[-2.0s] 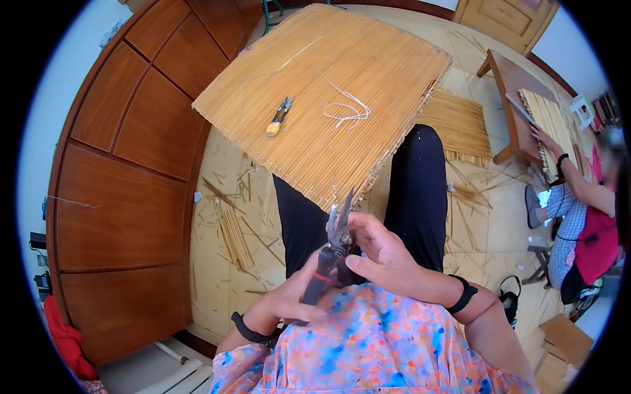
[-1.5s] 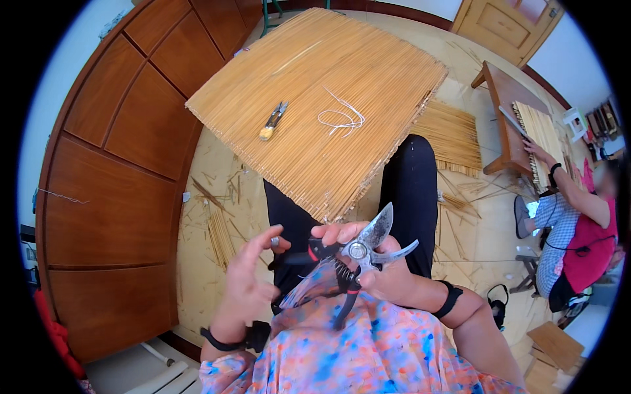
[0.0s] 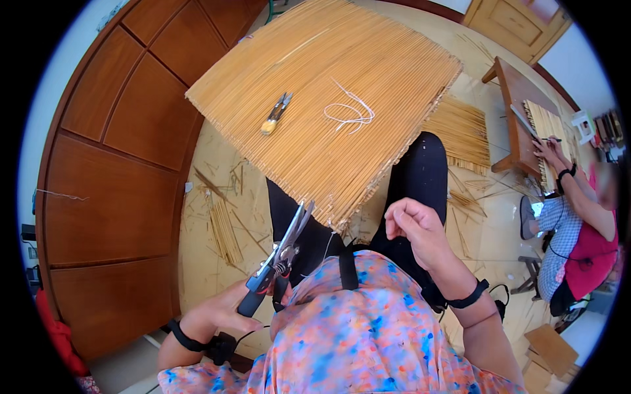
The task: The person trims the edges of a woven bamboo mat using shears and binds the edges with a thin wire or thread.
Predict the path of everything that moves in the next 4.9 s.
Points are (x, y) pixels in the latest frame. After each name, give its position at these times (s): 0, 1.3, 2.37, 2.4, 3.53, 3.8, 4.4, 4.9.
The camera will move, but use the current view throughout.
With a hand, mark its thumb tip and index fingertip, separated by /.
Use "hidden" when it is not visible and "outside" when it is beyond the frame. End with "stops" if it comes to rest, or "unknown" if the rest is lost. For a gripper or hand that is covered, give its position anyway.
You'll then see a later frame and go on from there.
pruning shears with black and red handles: (278, 261) (299, 277) (296, 278) (296, 278) (297, 278) (294, 278) (300, 280) (304, 270)
left hand: (261, 332)/(289, 281) (274, 324)/(298, 279) (266, 326)/(292, 279) (267, 325)/(293, 278) (274, 323)/(290, 283) (271, 321)/(285, 286) (282, 330)/(295, 284) (280, 321)/(303, 274)
right hand: (395, 211)/(384, 218) (354, 226)/(357, 237) (350, 219)/(353, 239) (350, 219)/(352, 239) (348, 226)/(345, 242) stops

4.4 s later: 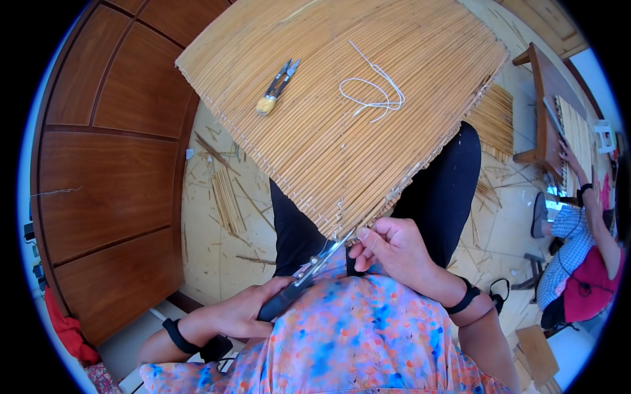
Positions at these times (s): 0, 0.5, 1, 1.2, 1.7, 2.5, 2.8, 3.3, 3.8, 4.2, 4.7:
pruning shears with black and red handles: (302, 280) (306, 272) (306, 270) (305, 268) (303, 273) (311, 266) (305, 267) (303, 265) (303, 265) (308, 266) (312, 265)
left hand: (282, 334)/(297, 282) (280, 327)/(305, 275) (284, 322)/(299, 279) (283, 323)/(293, 283) (282, 330)/(299, 282) (283, 325)/(307, 275) (285, 325)/(299, 277) (284, 316)/(293, 284) (285, 317)/(296, 280) (287, 319)/(297, 277) (291, 321)/(298, 278)
right hand: (358, 231)/(353, 246) (357, 232)/(355, 248) (357, 232)/(355, 249) (358, 234)/(354, 249) (365, 225)/(366, 237) (363, 227)/(362, 237) (358, 227)/(357, 239) (352, 230)/(352, 240) (354, 228)/(354, 241) (360, 226)/(359, 237) (360, 227)/(361, 238)

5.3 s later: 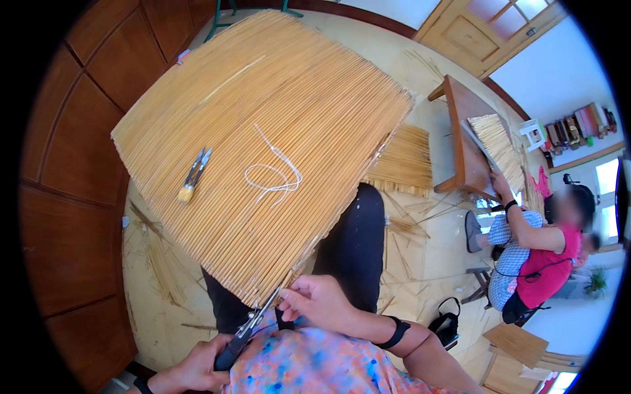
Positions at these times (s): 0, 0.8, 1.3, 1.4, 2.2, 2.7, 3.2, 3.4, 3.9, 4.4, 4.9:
left hand: (239, 378)/(236, 343) (238, 380)/(241, 341) (239, 379)/(250, 338) (238, 381)/(250, 338) (243, 379)/(256, 333) (250, 375)/(255, 332) (249, 373)/(253, 333) (244, 373)/(248, 337) (240, 367)/(243, 335) (236, 375)/(252, 335) (245, 371)/(254, 331)
right hand: (282, 293)/(282, 299) (284, 285)/(288, 294) (285, 286)/(287, 295) (285, 286)/(286, 296) (289, 298)/(282, 300) (296, 272)/(297, 285) (296, 273)/(295, 283) (294, 272)/(293, 284) (298, 274)/(296, 286) stops

